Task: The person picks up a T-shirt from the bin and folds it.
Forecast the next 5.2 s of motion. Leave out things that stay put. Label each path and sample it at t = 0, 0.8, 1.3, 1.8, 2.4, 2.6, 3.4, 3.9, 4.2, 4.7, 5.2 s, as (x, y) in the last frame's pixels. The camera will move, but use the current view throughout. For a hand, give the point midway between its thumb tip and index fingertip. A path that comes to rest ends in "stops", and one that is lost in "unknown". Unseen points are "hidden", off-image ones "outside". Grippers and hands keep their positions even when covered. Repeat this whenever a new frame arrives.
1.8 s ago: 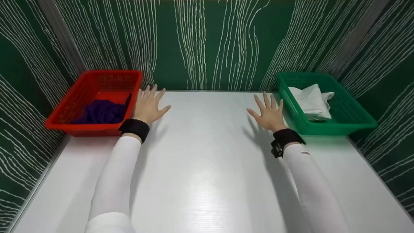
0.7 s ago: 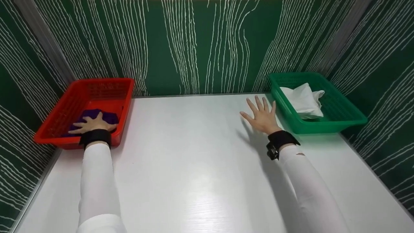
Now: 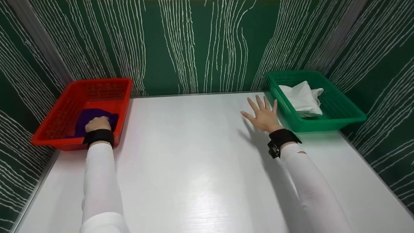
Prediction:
purple T-shirt: (94, 120) (111, 111) (166, 111) (211, 155) (213, 163) (213, 165) (211, 165) (212, 154) (209, 152) (207, 149) (201, 143)
left hand: (115, 122) (116, 101) (165, 95) (215, 143) (204, 143) (203, 147) (198, 148) (185, 150) (186, 142) (196, 128) (187, 127)
right hand: (254, 105) (254, 107) (253, 108) (253, 112) (234, 137) (224, 148) (231, 158) (250, 147) (247, 136) (235, 142) (239, 129)

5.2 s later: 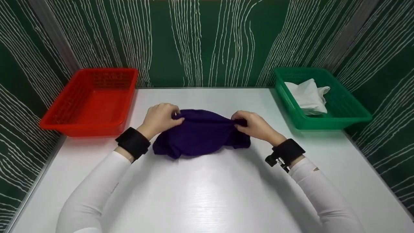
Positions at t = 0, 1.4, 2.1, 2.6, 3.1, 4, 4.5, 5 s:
purple T-shirt: (202, 133) (209, 163) (213, 160) (213, 158) (208, 157) stops
left hand: (190, 119) (175, 181) (192, 165) (188, 164) (183, 187) (170, 138) (161, 149) (159, 150)
right hand: (242, 123) (264, 166) (243, 143) (253, 133) (254, 168) (257, 136) (258, 164) (264, 163)

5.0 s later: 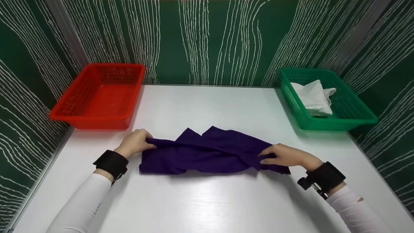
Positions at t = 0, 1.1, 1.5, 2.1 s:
purple T-shirt: (210, 153) (217, 161) (219, 160) (220, 190)
left hand: (164, 144) (173, 143) (181, 146) (175, 176)
right hand: (268, 161) (265, 138) (264, 143) (274, 164)

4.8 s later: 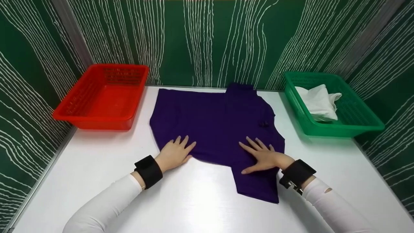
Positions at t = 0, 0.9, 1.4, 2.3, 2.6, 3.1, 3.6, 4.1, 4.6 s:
purple T-shirt: (219, 131) (216, 132) (217, 132) (216, 137) (215, 138) (216, 137) (216, 136) (216, 139) (217, 147)
left hand: (202, 148) (166, 149) (182, 144) (180, 151) (187, 160) (190, 160) (184, 154) (176, 159) (165, 169)

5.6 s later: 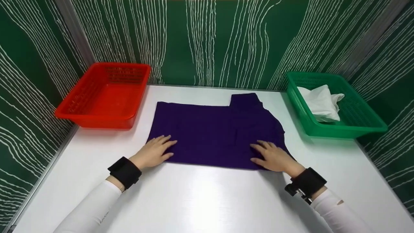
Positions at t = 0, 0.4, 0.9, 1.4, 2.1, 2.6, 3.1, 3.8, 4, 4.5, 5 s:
purple T-shirt: (219, 136) (219, 136) (220, 140) (220, 148) (219, 157) (218, 162) (216, 162) (216, 162) (216, 157) (215, 159) (215, 160)
left hand: (182, 146) (182, 147) (181, 150) (181, 157) unknown

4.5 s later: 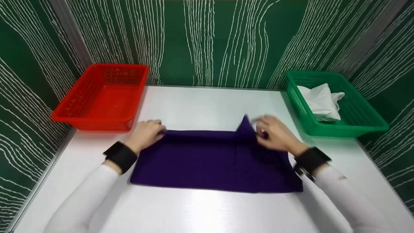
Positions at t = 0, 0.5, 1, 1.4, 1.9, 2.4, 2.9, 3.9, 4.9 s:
purple T-shirt: (215, 161) (215, 162) (215, 161) (215, 161) (215, 162) (215, 157) (217, 154) (224, 156) (217, 154)
left hand: (173, 133) (182, 147) unknown
right hand: (267, 133) (258, 146) (254, 146) (266, 170) (259, 161) (260, 155) (267, 136) (239, 139) (220, 129)

